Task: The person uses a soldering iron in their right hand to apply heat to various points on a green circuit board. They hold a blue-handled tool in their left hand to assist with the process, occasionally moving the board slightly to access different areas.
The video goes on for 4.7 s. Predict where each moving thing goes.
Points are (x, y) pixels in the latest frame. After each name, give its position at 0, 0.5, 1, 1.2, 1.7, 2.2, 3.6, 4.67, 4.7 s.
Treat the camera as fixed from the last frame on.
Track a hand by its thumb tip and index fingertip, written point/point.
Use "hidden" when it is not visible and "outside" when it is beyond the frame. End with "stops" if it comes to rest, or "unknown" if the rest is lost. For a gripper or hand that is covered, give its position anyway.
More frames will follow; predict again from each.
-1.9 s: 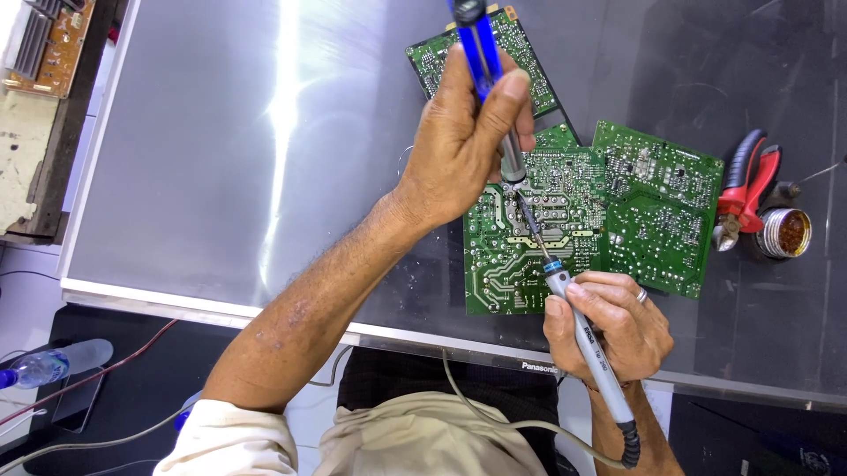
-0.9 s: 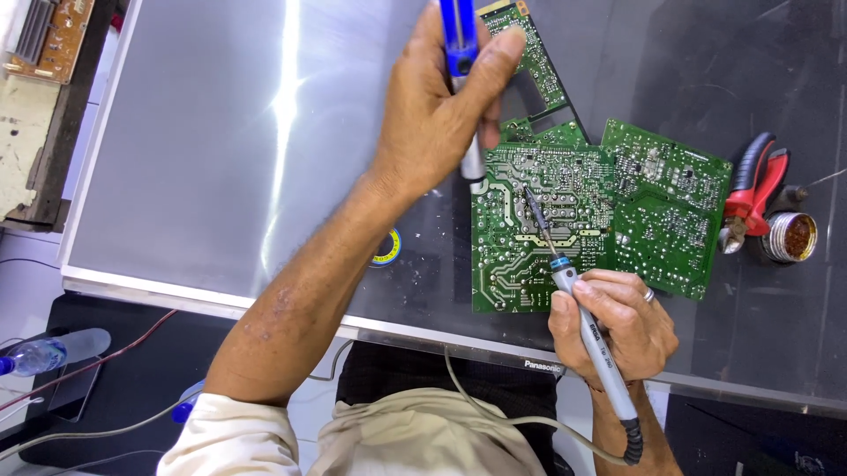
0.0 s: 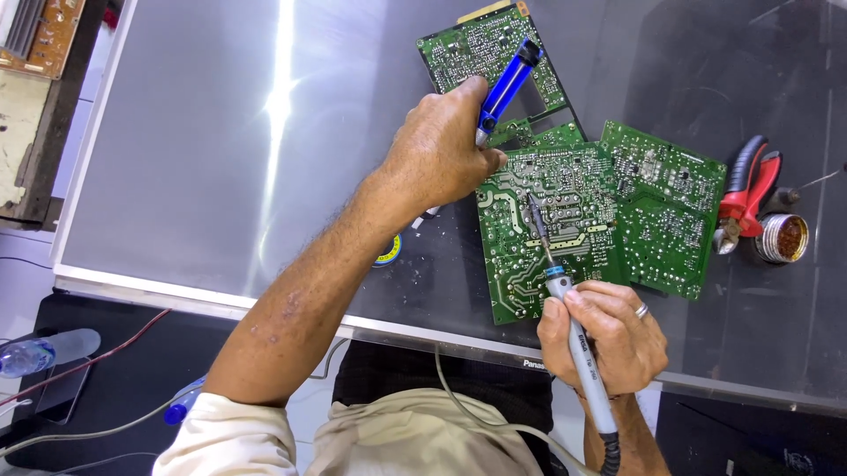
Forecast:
grey soldering iron: (568, 313) (558, 315) (593, 309) (595, 310) (589, 310) stops
blue desoldering pump: (484, 128) (484, 133) (484, 134) (483, 134) (475, 100) (511, 72) (531, 56) (501, 91) (502, 91)
left hand: (499, 161)/(478, 126) (502, 164)/(478, 127) (499, 162)/(477, 129) (499, 164)/(479, 130) (525, 98)/(472, 103) (533, 51)/(535, 55) (570, 30)/(574, 37) (530, 80)/(522, 80) (531, 81)/(522, 80)
right hand: (551, 299)/(567, 301) (543, 300)/(556, 302) (582, 298)/(593, 299) (584, 297)/(598, 295) (576, 299)/(590, 297) (577, 299)/(589, 296) (572, 300)/(587, 296) (574, 303)/(589, 303) (574, 303)/(589, 303)

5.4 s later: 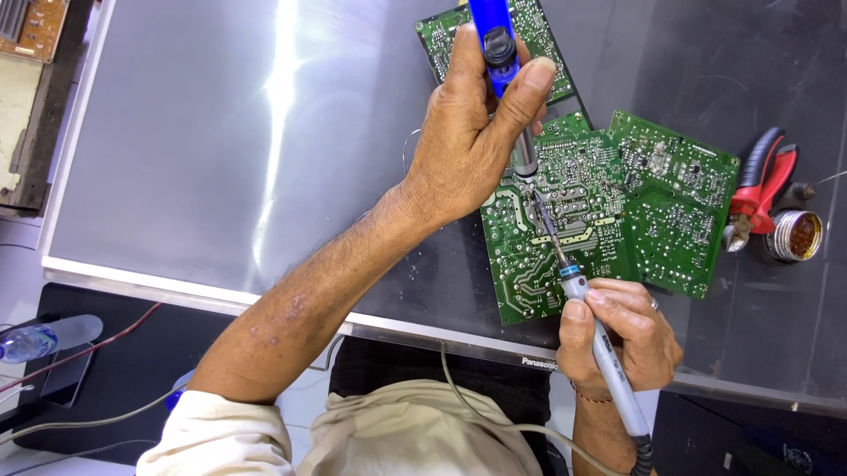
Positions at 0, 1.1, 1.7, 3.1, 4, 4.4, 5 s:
blue desoldering pump: (506, 82) (491, 85) (489, 85) (464, 44) (488, 58) (472, 71) (498, 92)
left hand: (540, 76)/(526, 69) (520, 62)/(508, 70) (523, 66)/(511, 75) outside/(474, 7) outside/(514, 25) (491, 37)/(483, 8) (535, 80)/(517, 43)

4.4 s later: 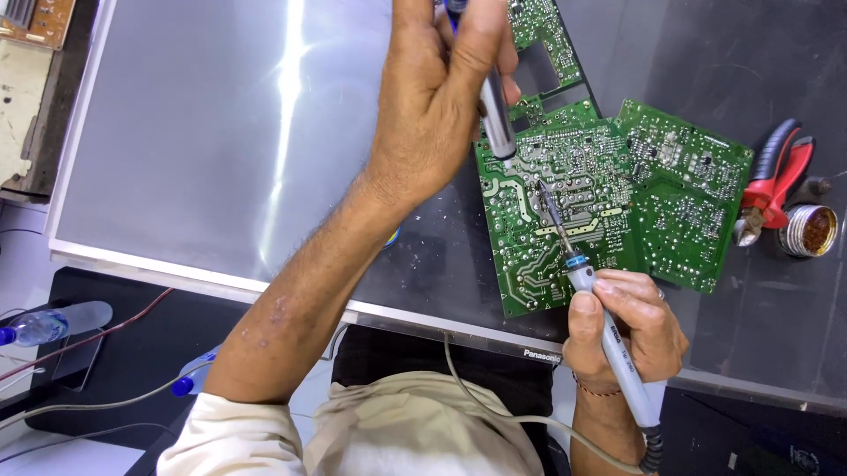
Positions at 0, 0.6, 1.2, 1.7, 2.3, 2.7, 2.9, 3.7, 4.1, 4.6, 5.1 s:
grey soldering iron: (593, 301) (597, 300) (595, 299) (597, 300) (599, 305) (593, 303) (594, 302) (587, 306) (607, 296) (712, 182) (694, 178)
blue desoldering pump: (474, 53) (500, 74) (469, 104) (469, 119) (404, 73) (453, 101) (467, 136) (464, 145) (461, 145) (460, 143) (459, 135)
left hand: (493, 16)/outside (538, 62)/(521, 24) (503, 93)/(473, 71) (506, 114)/(473, 88) (408, 37)/(409, 32) (499, 91)/(469, 78) (511, 142)/(475, 121) (498, 151)/(484, 144) (500, 147)/(481, 141) (500, 147)/(481, 138) (501, 140)/(478, 128)
right hand: (582, 295)/(600, 295) (585, 294)/(601, 292) (586, 294)/(601, 289) (587, 295)/(603, 291) (591, 299)/(607, 298) (584, 297)/(600, 296) (584, 295)/(601, 294) (574, 300)/(593, 300) (600, 286)/(614, 286) (727, 171)/(722, 180) (701, 165)/(693, 167)

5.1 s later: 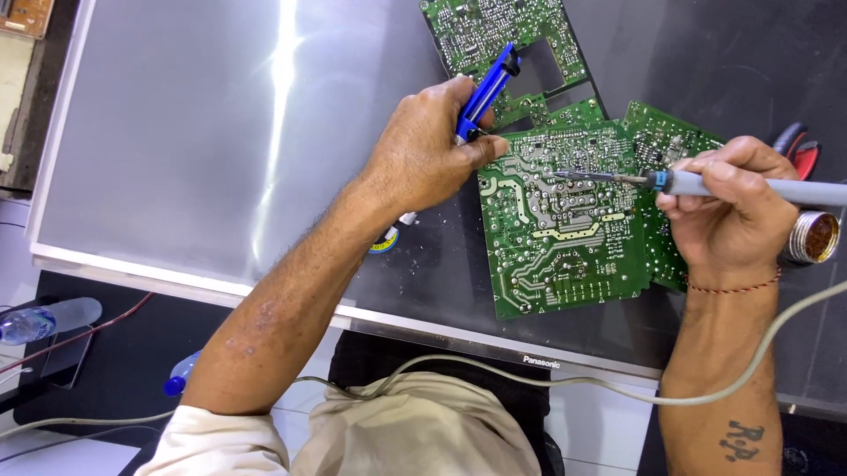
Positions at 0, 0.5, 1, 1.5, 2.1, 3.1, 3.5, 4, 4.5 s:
grey soldering iron: (701, 184) (687, 184) (685, 183) (683, 182) (684, 175) (689, 175) (683, 177) (692, 178) (694, 181)
blue desoldering pump: (461, 136) (462, 139) (462, 141) (463, 139) (463, 136) (459, 132) (460, 126) (441, 93) (482, 78)
left hand: (505, 142)/(481, 129) (508, 143)/(484, 128) (507, 143)/(486, 125) (508, 143)/(485, 126) (508, 138)/(485, 120) (502, 137)/(484, 118) (509, 127)/(479, 116) (501, 61)/(478, 72) (481, 5)/(522, 54)
right hand: (710, 171)/(701, 172) (693, 169)/(684, 170) (694, 170)/(688, 170) (690, 168)/(686, 169) (688, 160)/(680, 162) (688, 161)/(680, 162) stops

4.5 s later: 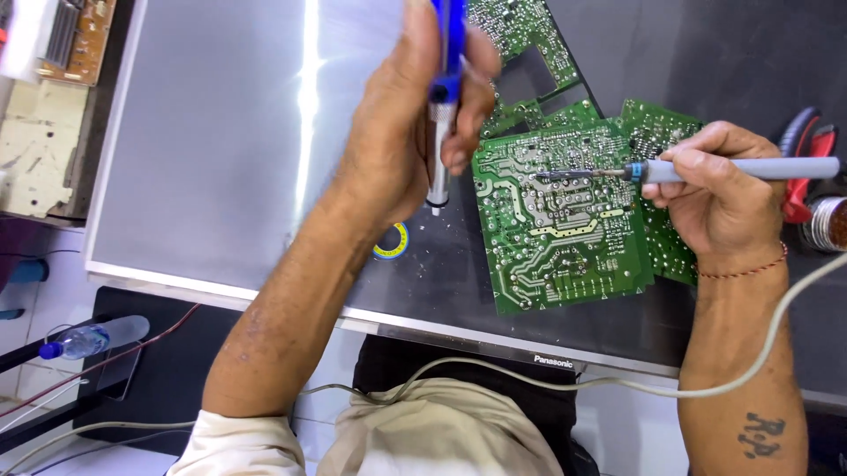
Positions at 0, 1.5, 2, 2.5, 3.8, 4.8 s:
blue desoldering pump: (445, 87) (457, 98) (444, 122) (452, 121) (433, 97) (436, 99)
left hand: (431, 26)/(482, 64) (501, 84)/(473, 79) (486, 108)/(456, 100) (495, 114)/(468, 100) (450, 67)/(434, 65) (457, 73)/(438, 66)
right hand: (675, 157)/(673, 156) (679, 157)/(673, 155) (679, 156)/(672, 154) (680, 156)/(673, 154) (691, 158)/(682, 157) (696, 158)/(685, 157)

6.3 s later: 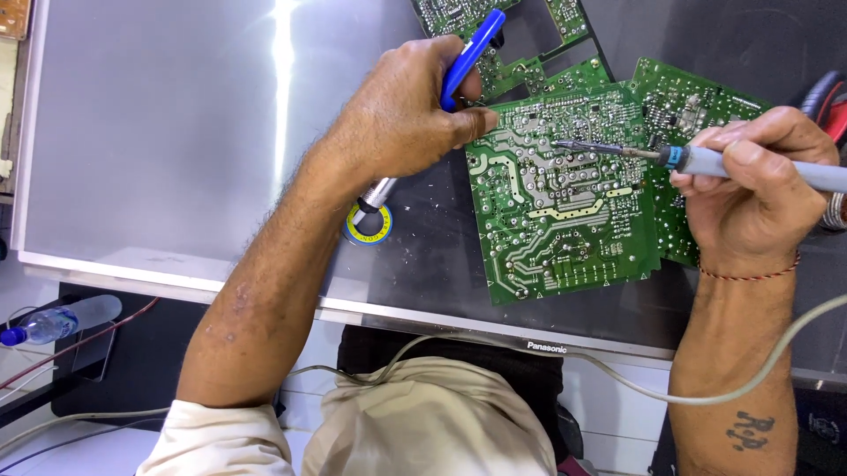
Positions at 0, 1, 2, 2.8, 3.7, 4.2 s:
grey soldering iron: (715, 163) (704, 174) (659, 277) (665, 296) (669, 272) (661, 278)
green circuit board with thick pale traces: (562, 193) (555, 189) (546, 189) stops
right hand: (728, 147)/(722, 147) (723, 164)/(717, 157) (657, 265)/(676, 262) (670, 287)/(684, 290) (676, 264)/(682, 266) (665, 266)/(680, 271)

